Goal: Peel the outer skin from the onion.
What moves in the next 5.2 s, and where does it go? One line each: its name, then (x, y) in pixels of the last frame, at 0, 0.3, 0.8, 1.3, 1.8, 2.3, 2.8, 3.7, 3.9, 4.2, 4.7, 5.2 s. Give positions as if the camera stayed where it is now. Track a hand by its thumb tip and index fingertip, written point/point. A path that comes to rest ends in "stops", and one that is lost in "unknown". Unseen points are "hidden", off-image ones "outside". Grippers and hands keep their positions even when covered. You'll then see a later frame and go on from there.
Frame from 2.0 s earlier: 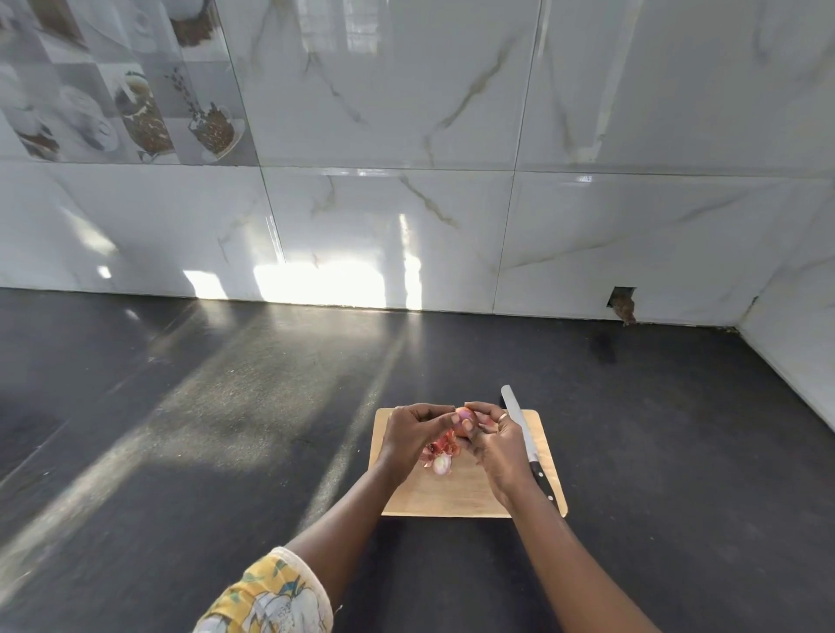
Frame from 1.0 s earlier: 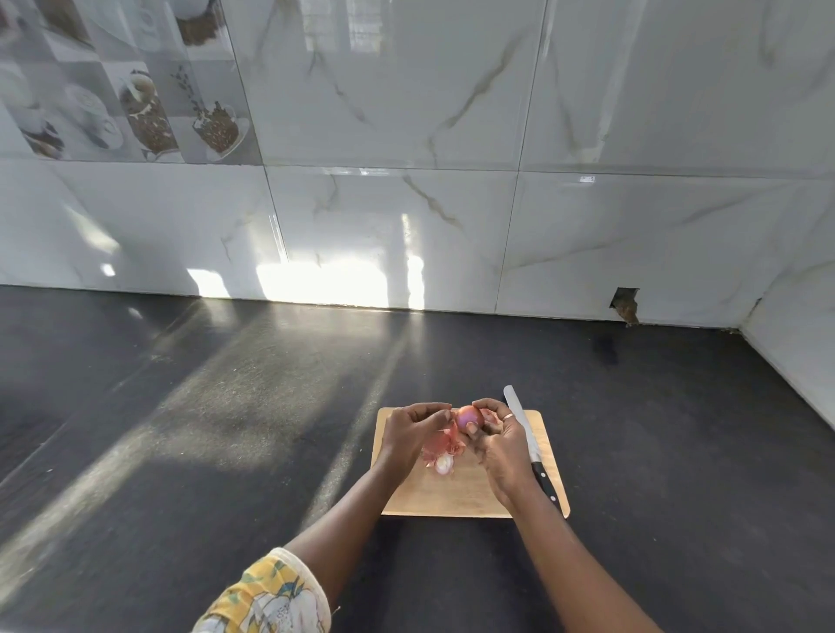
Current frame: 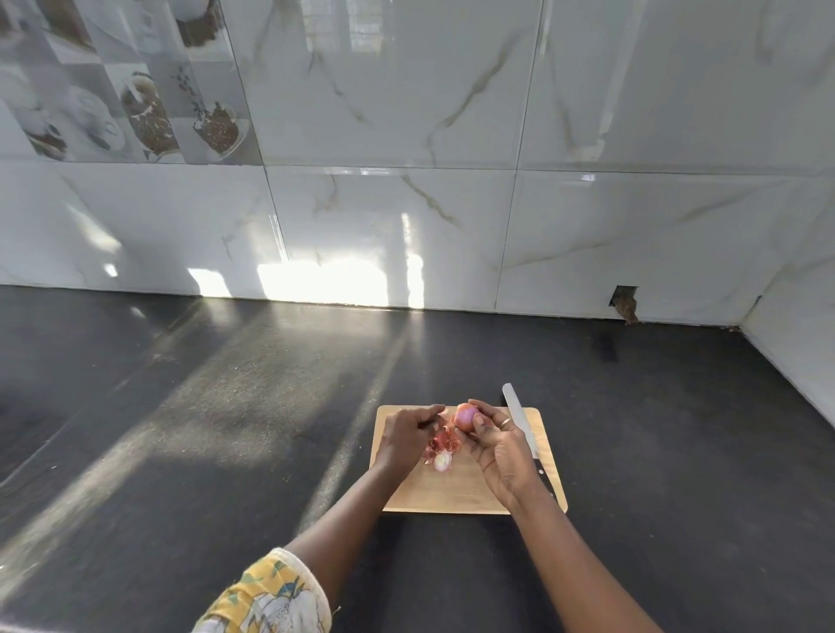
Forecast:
left hand: (436, 424)/(443, 409) (451, 413)/(448, 419) (450, 419)/(454, 404) (444, 422)/(448, 412) (450, 423)/(450, 406) (444, 422)/(456, 411) (447, 419)/(452, 403) (450, 416)/(463, 419) (445, 422)/(454, 404) (431, 412)/(442, 405) (446, 415)/(441, 391) (450, 416)/(453, 412)

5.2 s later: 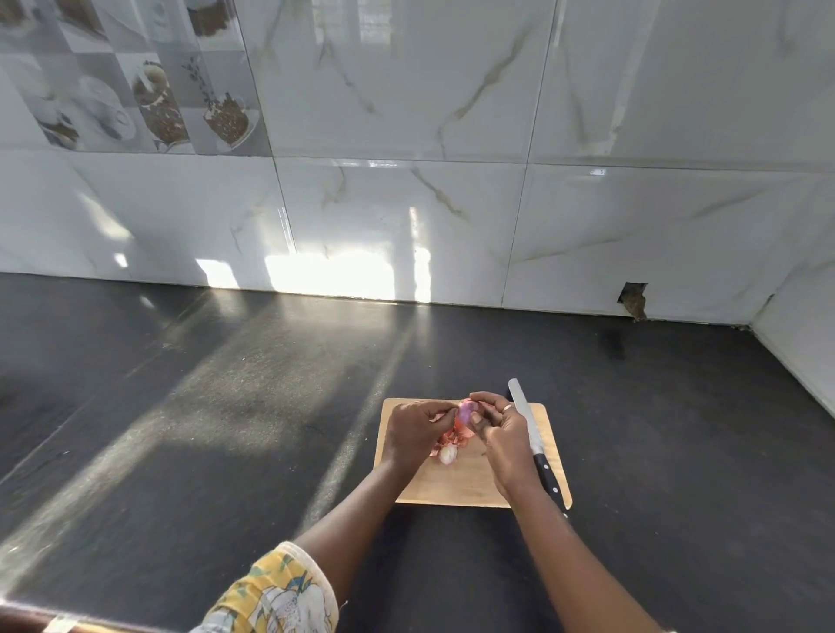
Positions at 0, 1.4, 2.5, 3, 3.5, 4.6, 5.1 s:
left hand: (456, 410)/(459, 406) (445, 406)/(450, 411) (462, 413)/(466, 401) (463, 416)/(464, 404) (474, 418)/(473, 407) (441, 404)/(443, 409) (462, 413)/(462, 400)
right hand: (467, 412)/(470, 397) (456, 429)/(467, 409) (463, 420)/(471, 402) (464, 423)/(473, 402) (467, 422)/(479, 402) (470, 419)/(467, 404) (470, 406)/(464, 395)

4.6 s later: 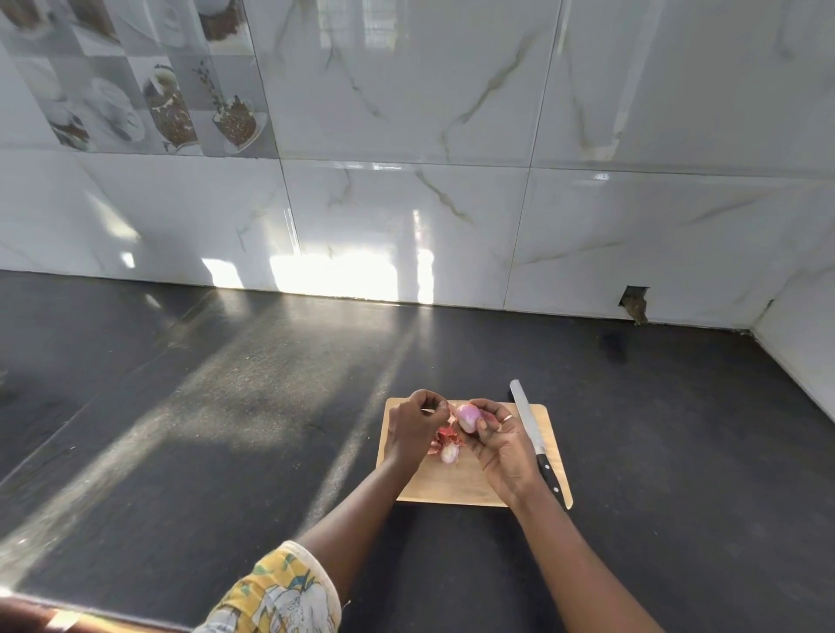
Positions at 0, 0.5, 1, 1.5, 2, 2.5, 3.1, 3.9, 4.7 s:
left hand: (443, 404)/(446, 408) (464, 412)/(465, 400) (441, 406)/(445, 406) (447, 415)/(452, 399) (463, 418)/(464, 402) (458, 418)/(463, 406) (452, 419)/(459, 404) (453, 412)/(459, 407) (459, 412)/(457, 410)
right hand: (472, 419)/(470, 404) (472, 405)/(467, 395) (479, 409)/(473, 402) (461, 428)/(473, 405) (461, 436)/(468, 405) (459, 427)/(467, 404) stops

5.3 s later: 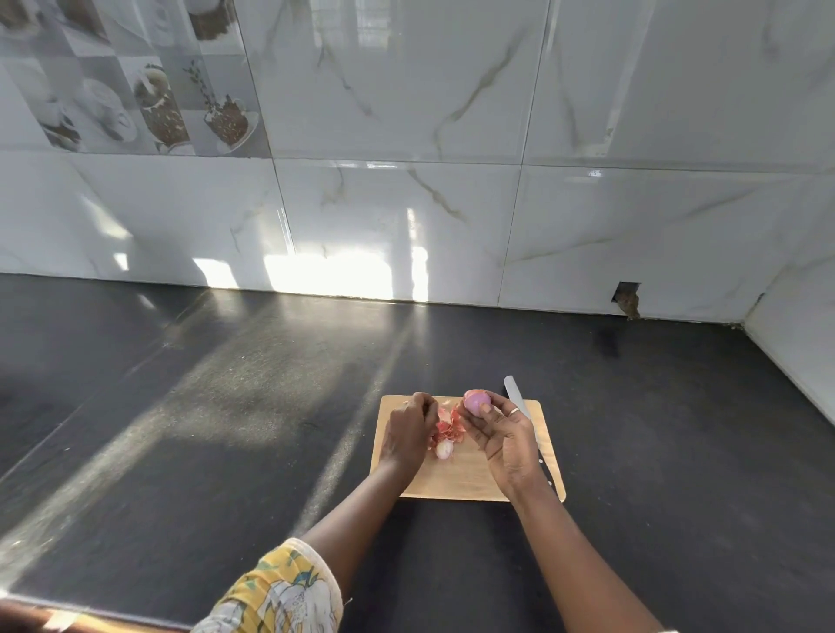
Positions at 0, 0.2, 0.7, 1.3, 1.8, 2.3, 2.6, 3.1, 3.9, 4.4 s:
small red onion: (476, 402) (474, 403) (472, 411) (468, 410) (468, 407) (467, 408) (464, 411) (466, 414) (468, 406) (463, 415)
left hand: (432, 402)/(432, 408) (430, 411)/(441, 403) (460, 410)/(460, 399) (456, 407)/(459, 406) (443, 400)/(451, 396) (446, 401)/(450, 400) (436, 401)/(441, 402) (430, 412)/(445, 408) (454, 413)/(454, 400) (438, 411)/(443, 407)
right hand: (478, 404)/(476, 394) (473, 409)/(476, 395) (461, 425)/(470, 398) (457, 417)/(465, 395) (458, 417)/(469, 393) (456, 424)/(466, 398) (456, 423)/(465, 400) (469, 417)/(469, 400) stops

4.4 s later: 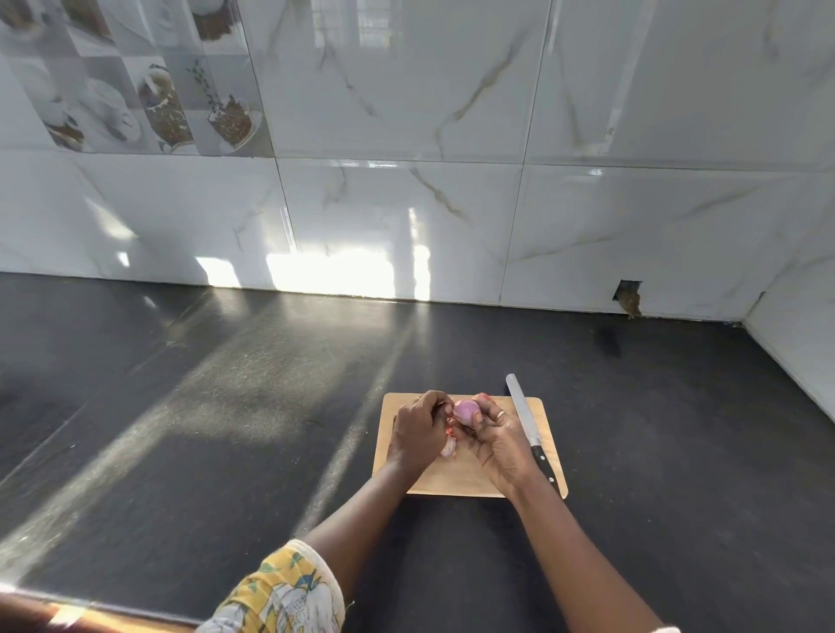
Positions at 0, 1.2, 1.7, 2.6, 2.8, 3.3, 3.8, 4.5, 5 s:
left hand: (440, 409)/(446, 405) (456, 412)/(459, 400) (458, 408)/(458, 396) (451, 405)/(453, 400) (450, 405)/(450, 404) (438, 407)/(440, 408) (442, 403)/(446, 409) (449, 412)/(464, 399) (458, 411)/(455, 402)

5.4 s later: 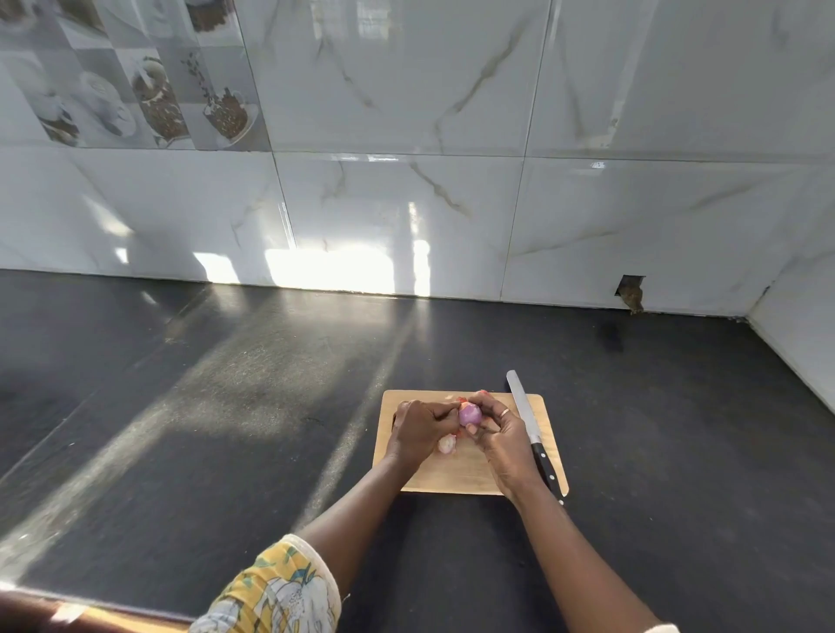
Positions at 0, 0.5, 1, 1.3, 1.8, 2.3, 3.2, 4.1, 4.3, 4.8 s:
left hand: (462, 412)/(460, 401) (457, 410)/(457, 400) (453, 408)/(454, 404) (452, 411)/(455, 415) (455, 411)/(458, 398) (449, 414)/(446, 412) (421, 409)/(439, 395) (457, 408)/(456, 397) (455, 408)/(455, 399) (463, 406)/(461, 397)

